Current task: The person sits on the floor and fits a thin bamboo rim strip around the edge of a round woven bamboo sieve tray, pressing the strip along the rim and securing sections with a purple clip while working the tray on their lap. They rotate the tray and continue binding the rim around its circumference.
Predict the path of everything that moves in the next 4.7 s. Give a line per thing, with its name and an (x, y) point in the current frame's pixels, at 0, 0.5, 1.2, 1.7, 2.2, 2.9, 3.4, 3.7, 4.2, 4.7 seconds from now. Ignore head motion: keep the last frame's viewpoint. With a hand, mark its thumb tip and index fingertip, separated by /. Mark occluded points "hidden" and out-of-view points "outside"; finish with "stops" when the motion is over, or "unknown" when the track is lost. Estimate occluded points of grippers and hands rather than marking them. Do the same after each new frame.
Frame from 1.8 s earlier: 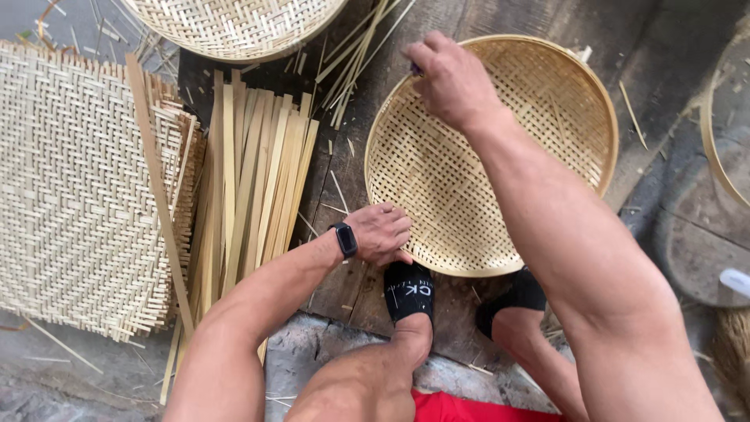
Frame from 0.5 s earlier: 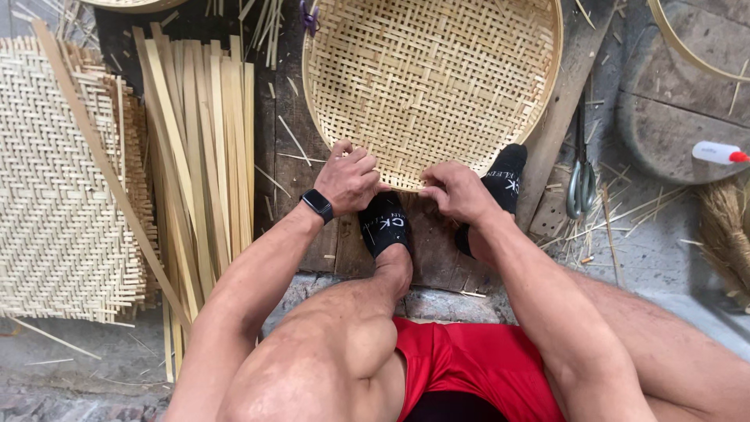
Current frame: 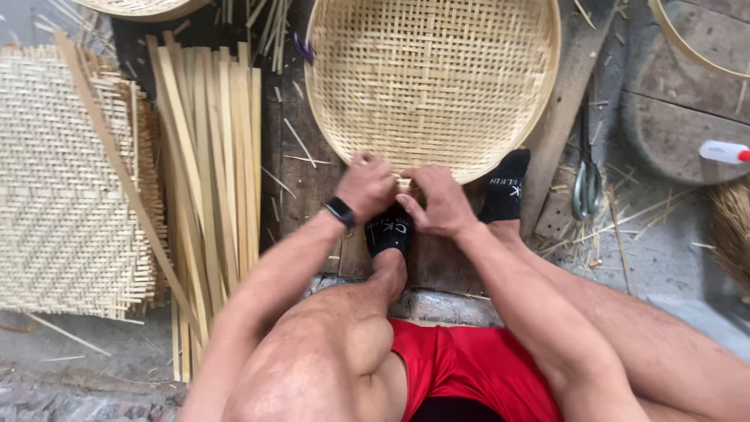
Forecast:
round woven bamboo tray with rim: (431, 68) (438, 72) (438, 78) (433, 78) (431, 80) (429, 91) (428, 89) (431, 93) (432, 101) (433, 94)
left hand: (400, 191)/(389, 187) (383, 190)/(372, 178) (376, 191)/(371, 181) (382, 189)/(371, 181) (380, 188)/(368, 181) (381, 187)/(371, 178) (367, 188)/(356, 180) (371, 191)/(357, 180) stops
right hand: (402, 201)/(407, 175) (394, 196)/(404, 193) (393, 195)/(400, 193) (392, 195)/(402, 194) (419, 197)/(416, 190) (414, 199)/(427, 179) (434, 206)/(435, 199) (386, 206)/(391, 199) (386, 202)/(396, 200) (397, 204)/(404, 200)

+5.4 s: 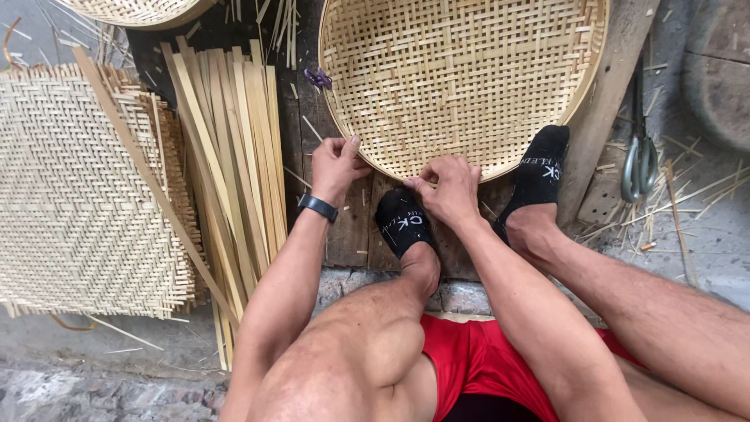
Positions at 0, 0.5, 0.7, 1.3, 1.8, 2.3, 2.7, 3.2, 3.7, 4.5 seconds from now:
round woven bamboo tray with rim: (463, 61) (459, 45) (456, 42) (451, 46) (446, 40) (445, 22) (460, 37) (440, 30) (447, 42) (445, 65)
left hand: (355, 136)/(354, 143) (340, 121)/(339, 121) (387, 150)/(386, 153) (370, 142)/(363, 145) (398, 151)/(403, 157) (353, 130)/(339, 127) (272, 120)/(257, 110) (451, 176)/(451, 165) (460, 172)/(452, 171) (340, 89)/(319, 107)
right hand: (407, 184)/(423, 182) (431, 169)/(439, 160) (442, 177)/(454, 168) (489, 151)/(500, 149) (463, 154)/(460, 154) (635, 100)/(623, 104) (698, 129)/(705, 116) (506, 154)/(510, 140) (499, 161)/(510, 143) (568, 40)/(586, 58)

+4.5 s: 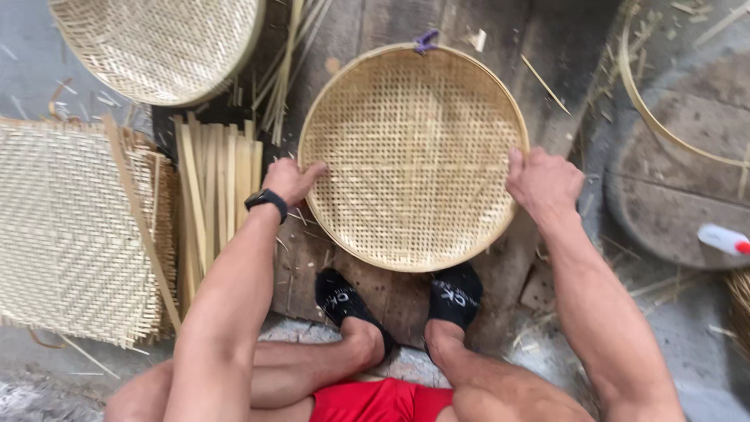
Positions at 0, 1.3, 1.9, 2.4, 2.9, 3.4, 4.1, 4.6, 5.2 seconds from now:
round woven bamboo tray with rim: (414, 157) (417, 167) (419, 174) (410, 163) (410, 145) (405, 144) (410, 146) (407, 150) (414, 142)
purple clip: (425, 42) (425, 42) (434, 53) (694, 158) (686, 196) stops
left hand: (324, 165)/(306, 176) (337, 106)/(328, 103) (337, 116)/(335, 108) (455, 239)/(444, 199) (420, 258)/(415, 254) (424, 253)/(414, 251) (423, 258)/(411, 252) (325, 177)/(299, 169) (316, 169)/(312, 173)
right hand: (515, 151)/(533, 166) (476, 76)/(492, 86) (429, 65)/(440, 32) (670, 154)/(706, 147) (484, 211)/(497, 202) (470, 223)/(488, 220) (445, 257)/(453, 244) (496, 190)/(519, 186) (520, 160)/(536, 155)

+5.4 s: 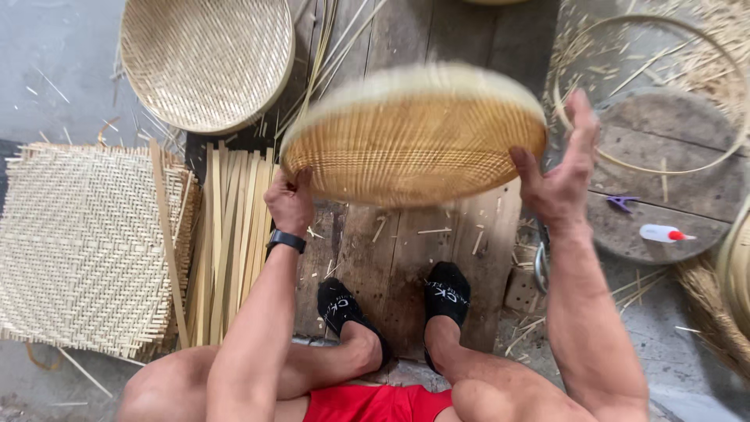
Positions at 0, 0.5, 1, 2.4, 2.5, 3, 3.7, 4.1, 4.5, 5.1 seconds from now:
round woven bamboo tray with rim: (414, 138) (399, 207) (395, 205) outside outside outside hidden hidden hidden hidden
round woven bamboo tray: (207, 54) (207, 54) (207, 54) (207, 39) (208, 40) (198, 32) (206, 53) (199, 49) (369, 123) (422, 185)
thin bamboo rim hoop: (654, 95) (654, 95) (654, 95) (654, 95) (654, 95) (654, 95) (654, 95) (654, 95) (655, 108) (530, 129)
left hand: (309, 172)/(304, 175) (408, 279)/(374, 212) (403, 266)/(400, 227) (228, 111)/(239, 119) (231, 110)/(244, 117) (207, 112)/(198, 124) (206, 127)/(209, 126) (179, 119)/(179, 108) (283, 175)/(285, 151) (355, 139)/(342, 119)
right hand: (512, 155)/(563, 112) (464, 229)/(447, 201) (421, 267)/(409, 232) (433, 211)/(426, 212) (429, 240)/(424, 239) (421, 265)/(420, 260) (419, 265)/(418, 260) (471, 228)/(470, 222) (601, 172)/(616, 158) (449, 247)/(444, 243)

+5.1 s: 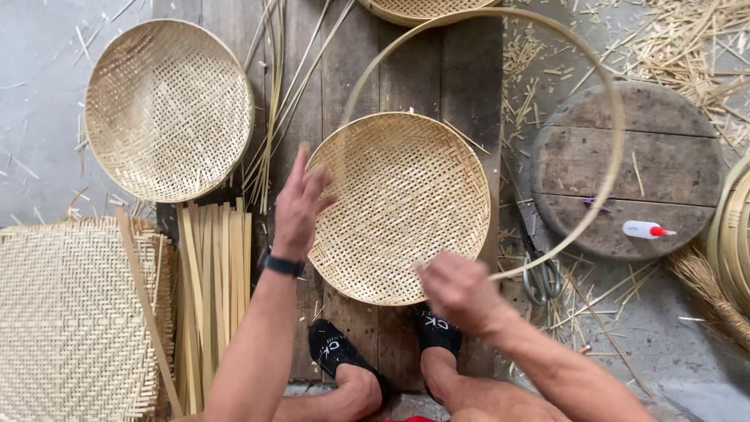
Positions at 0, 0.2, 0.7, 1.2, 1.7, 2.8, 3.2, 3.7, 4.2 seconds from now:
purple clip: (598, 204) (598, 204) (598, 204) (598, 204) (598, 204) (515, 155) (383, 120) (377, 118) (372, 116)
thin bamboo rim hoop: (480, 145) (420, 201) (399, 229) (402, 221) (399, 220) (401, 221) (403, 220) (406, 226) (391, 208)
left hand: (314, 177)/(300, 157) (310, 152)/(312, 137) (335, 149)/(331, 136) (344, 131)/(346, 142) (348, 145)/(343, 136) (355, 133)/(354, 131) (358, 135)/(359, 135) (363, 133)/(365, 128) (358, 302)/(354, 277)
right hand: (423, 273)/(418, 269) (425, 269)/(434, 248) (491, 192)/(493, 187) (490, 185)/(493, 183) (485, 188)/(487, 186) (515, 169)/(518, 151) (399, 130)/(391, 111) (377, 130)/(379, 121) (434, 303)/(427, 286)

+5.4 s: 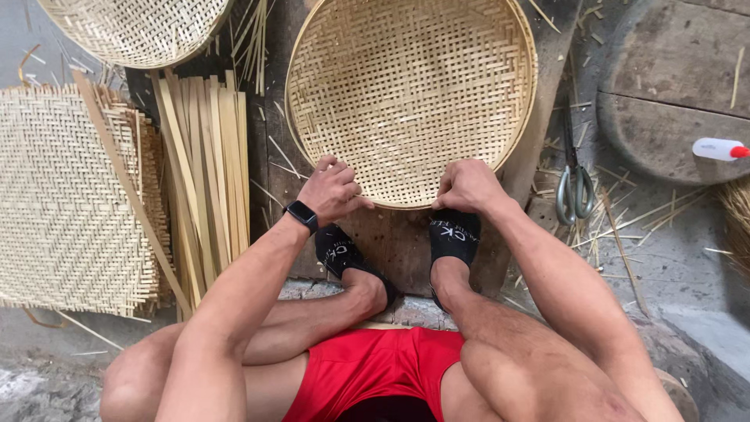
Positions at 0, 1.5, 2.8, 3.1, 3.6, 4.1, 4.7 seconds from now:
round woven bamboo tray: (410, 91) (417, 92) (420, 80) (419, 74) (416, 94) (416, 94) (411, 85)
thin bamboo rim hoop: (411, 93) (417, 93) (420, 80) (419, 74) (417, 93) (416, 94) (411, 85)
left hand: (371, 204)/(349, 195) (371, 197)/(357, 193) (373, 198)/(359, 186) (379, 195)/(363, 181) (378, 214)/(362, 200) (380, 210)/(365, 197) (376, 208)/(361, 194)
right hand: (438, 206)/(444, 194) (436, 206)/(443, 192) (481, 193)/(476, 188) (456, 155)/(466, 134) outside outside outside

